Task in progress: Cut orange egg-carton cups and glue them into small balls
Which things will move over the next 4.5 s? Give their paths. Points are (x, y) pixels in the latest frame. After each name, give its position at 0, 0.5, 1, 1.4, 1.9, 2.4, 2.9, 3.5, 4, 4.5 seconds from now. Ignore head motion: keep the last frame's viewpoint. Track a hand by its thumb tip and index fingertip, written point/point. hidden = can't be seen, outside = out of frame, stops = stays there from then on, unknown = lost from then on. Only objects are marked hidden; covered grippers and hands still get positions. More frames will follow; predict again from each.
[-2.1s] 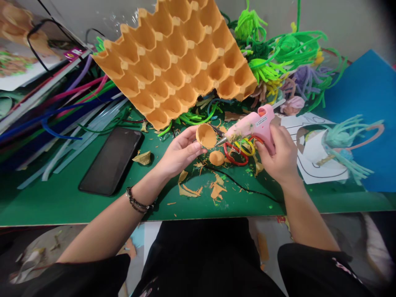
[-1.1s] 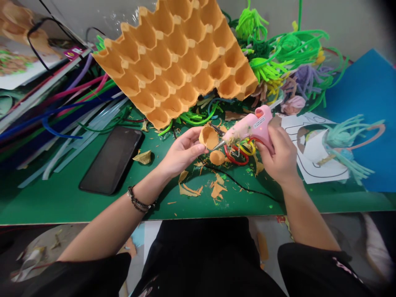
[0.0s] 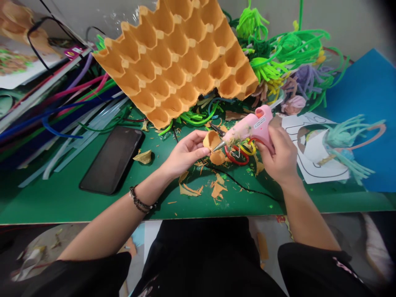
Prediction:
pink hot glue gun: (254, 125) (255, 126) (256, 124) (258, 124) (268, 119) (282, 114) (271, 121) stops
orange egg-carton cup: (212, 141) (213, 144) (214, 146) (215, 147) (213, 145) (209, 139) (206, 136) (205, 135) (203, 133) (199, 129)
left hand: (211, 150)/(212, 139) (214, 152)/(212, 142) (215, 155)/(214, 144) (216, 157)/(215, 145) (212, 152)/(213, 142) (208, 146)/(209, 138) (203, 142)/(206, 134) (202, 141)/(204, 132) (203, 139)/(202, 130) (199, 133)/(198, 130)
right hand: (256, 143)/(258, 125) (256, 142)/(258, 125) (257, 141)/(258, 126) (257, 141)/(259, 126) (253, 141)/(273, 120) (274, 130)/(281, 122) (269, 133)/(272, 129) (266, 136)/(273, 129) (284, 144)/(291, 148) (215, 162)/(211, 157)

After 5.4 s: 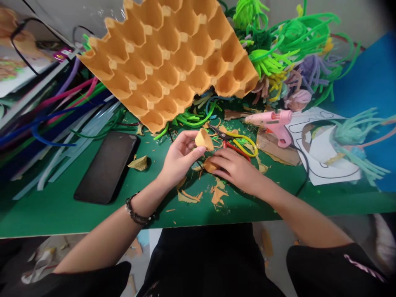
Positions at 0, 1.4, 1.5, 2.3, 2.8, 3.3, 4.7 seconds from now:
orange egg-carton cup: (204, 140) (214, 152) (214, 152) (213, 153) (216, 151) (217, 152) (217, 157)
orange egg-carton cup: (210, 165) (227, 150) (226, 150) (224, 151) (227, 149) (230, 148) (231, 148)
left hand: (207, 148)/(203, 137) (219, 166)/(216, 147) (219, 165)/(215, 146) (219, 167)/(216, 146) (212, 159)/(218, 144) (214, 161)/(215, 146) (217, 165)/(218, 151)
right hand: (211, 171)/(207, 165) (225, 160)/(225, 143) (225, 161)/(225, 144) (225, 162)/(225, 149) (228, 161)/(228, 153) (230, 161)/(229, 145) (230, 167)/(228, 148)

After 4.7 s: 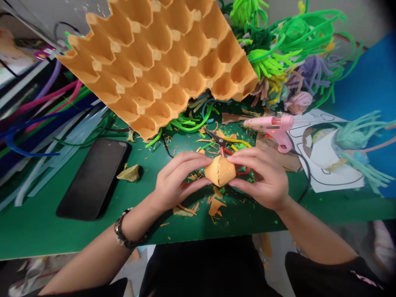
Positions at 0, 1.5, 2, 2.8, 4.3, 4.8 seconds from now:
orange egg-carton cup: (213, 171) (214, 173) (214, 172) (213, 169) (203, 159) (190, 147)
orange egg-carton cup: (227, 171) (227, 171) (229, 171) (227, 168) (213, 161) (198, 148)
left hand: (213, 179)/(214, 164) (212, 179)/(215, 166) (214, 183)/(218, 163) (214, 180)/(217, 161) (208, 168)/(204, 135) (198, 152)/(190, 137)
right hand: (227, 182)/(225, 162) (228, 183)/(228, 166) (233, 178)/(229, 163) (231, 178)/(229, 161) (245, 152)/(243, 151) (241, 156)/(239, 154)

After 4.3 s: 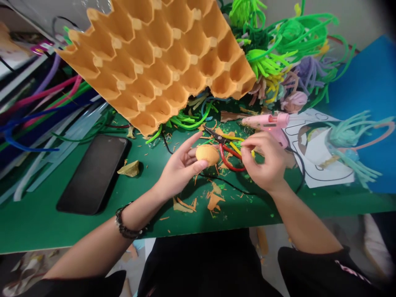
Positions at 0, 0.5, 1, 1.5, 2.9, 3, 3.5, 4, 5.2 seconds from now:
orange egg-carton cup: (204, 154) (190, 142) (188, 145) (191, 150) (198, 159) (198, 158) (194, 152) (191, 151) (196, 151)
orange egg-carton cup: (213, 156) (198, 144) (199, 144) (201, 149) (207, 156) (207, 156) (204, 151) (201, 148) (201, 141)
scissors with red and yellow handles: (226, 144) (225, 144) (241, 144) (225, 160) (228, 162) (228, 163) (235, 157) (227, 159) (237, 156)
left hand: (209, 162)/(204, 131) (198, 148)/(191, 133) (200, 152)/(193, 135) (204, 161)/(199, 140) (210, 170)/(205, 147) (210, 170)/(205, 147) (205, 160)/(203, 143) (194, 156)/(201, 139) (195, 154)/(199, 137)
right hand: (243, 147)/(241, 147) (239, 152)/(237, 151) (226, 156)/(229, 151) (210, 184)/(225, 163) (215, 185)/(231, 162) (216, 185)/(232, 163) (226, 170)/(238, 166) (212, 185)/(227, 160) (216, 186)/(231, 162)

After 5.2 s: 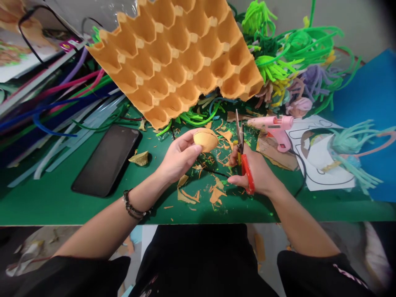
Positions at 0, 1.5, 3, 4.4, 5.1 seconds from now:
orange egg-carton cup: (204, 144) (205, 146) (199, 136) (207, 156) (207, 156)
orange egg-carton cup: (209, 135) (212, 141) (208, 133) (213, 153) (213, 153)
scissors with red and yellow handles: (241, 152) (233, 157) (235, 144) (225, 100) (233, 46)
left hand: (204, 146)/(207, 132) (205, 151)/(209, 133) (198, 139)/(203, 132) (231, 88)/(233, 109) outside/(230, 68)
right hand: (221, 178)/(235, 159) (222, 173)/(239, 165) (227, 158)/(234, 147) (243, 103)/(232, 95) (275, 56)/(267, 66)

